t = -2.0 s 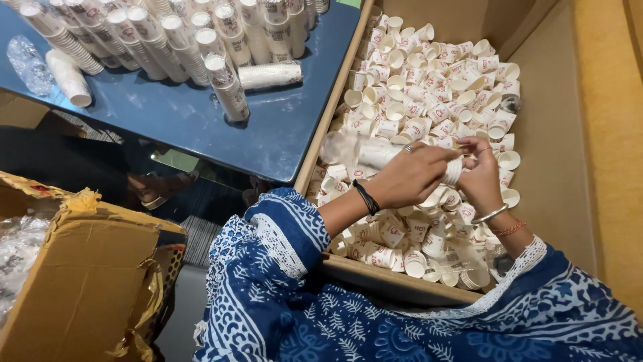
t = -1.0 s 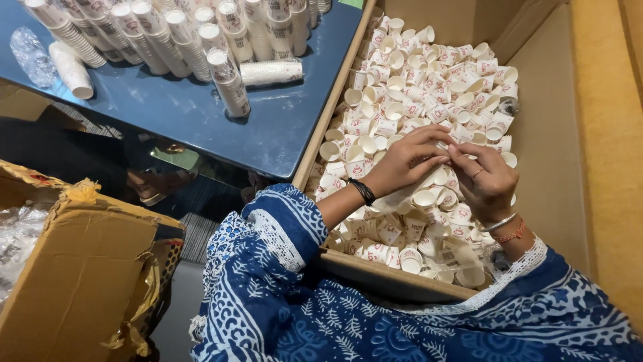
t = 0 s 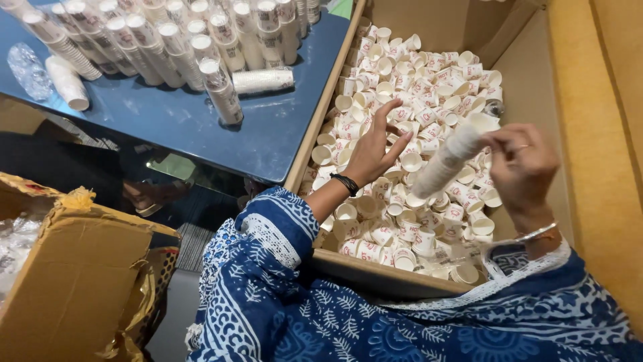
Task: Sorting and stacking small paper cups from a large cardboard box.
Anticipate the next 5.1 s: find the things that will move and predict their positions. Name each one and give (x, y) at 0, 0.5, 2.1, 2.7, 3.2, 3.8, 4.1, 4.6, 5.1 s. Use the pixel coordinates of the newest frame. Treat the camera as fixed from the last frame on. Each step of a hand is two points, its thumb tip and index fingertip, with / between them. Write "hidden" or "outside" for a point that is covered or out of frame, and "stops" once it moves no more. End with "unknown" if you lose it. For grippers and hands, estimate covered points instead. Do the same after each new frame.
tall stack of paper cups in clear plastic sleeve: (449, 159) (424, 160) (412, 190) (409, 183) (412, 178) (385, 194) (372, 175) (227, 61) (106, 69)
left hand: (408, 134)/(393, 96) (411, 148)/(413, 133) (426, 185)/(436, 154) (410, 195)/(418, 146) (407, 203)/(416, 161) (413, 208)/(425, 158) (402, 183)/(403, 143) (216, 84)/(230, 84) (177, 77)/(171, 69)
right hand: (484, 139)/(487, 141) (482, 142)/(479, 138) (441, 170)/(436, 169) unknown

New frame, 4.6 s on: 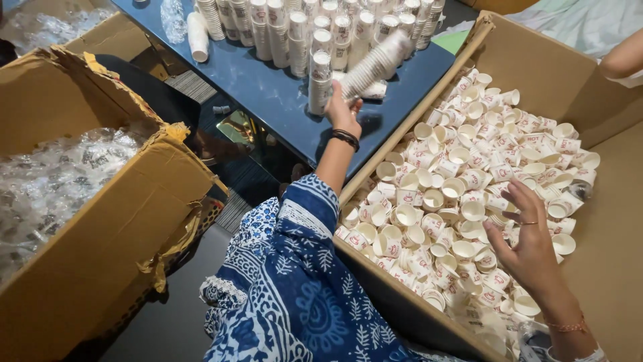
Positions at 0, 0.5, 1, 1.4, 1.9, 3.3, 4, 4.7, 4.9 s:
tall stack of paper cups in clear plastic sleeve: (370, 66) (289, 41) (306, 72) (311, 76) stops
short stack of nested paper cups: hidden hidden hidden hidden hidden (479, 238) (470, 218) (459, 223) (458, 223)
left hand: (334, 80)/(343, 84) (312, 64)/(305, 55) (313, 101)/(295, 87) (295, 93)/(255, 87) (510, 263)/(512, 229) (449, 243)/(471, 221) (475, 237)/(469, 207) (456, 235)/(453, 213) (453, 236)/(451, 214)
right hand: (486, 224)/(511, 183) (484, 229)/(495, 194) (502, 238)/(507, 212) (460, 264)/(453, 240) (447, 271)/(452, 264) (495, 235)/(492, 227) (462, 245)/(483, 219) (469, 254)/(476, 239) (472, 252)/(474, 237)

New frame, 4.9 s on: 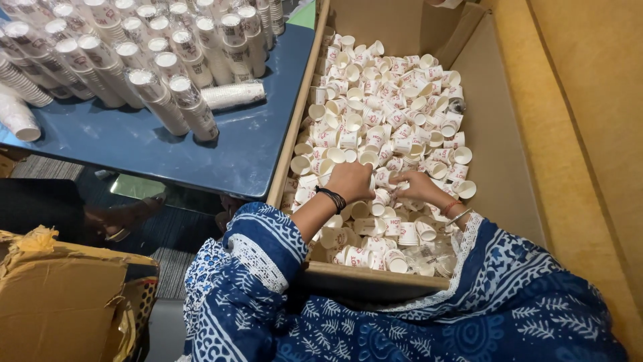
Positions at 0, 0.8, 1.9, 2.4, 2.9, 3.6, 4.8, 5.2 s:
short stack of nested paper cups: (371, 181) (377, 179) (374, 167) (375, 177) (390, 192) (386, 185) (377, 191) (378, 190)
left hand: (372, 195)/(363, 176) (385, 190)/(369, 172) (385, 178)/(376, 157) (383, 191)/(377, 167) (390, 213)/(403, 163) (378, 204)/(389, 169) (373, 205)/(383, 176) (372, 205)/(384, 174)
right hand: (397, 198)/(393, 184) (415, 151)/(413, 148) (388, 200)/(377, 184) (402, 185)/(403, 177) (389, 191)/(383, 175) (409, 175)/(407, 170) (430, 203)/(424, 193) (421, 204)/(412, 190)

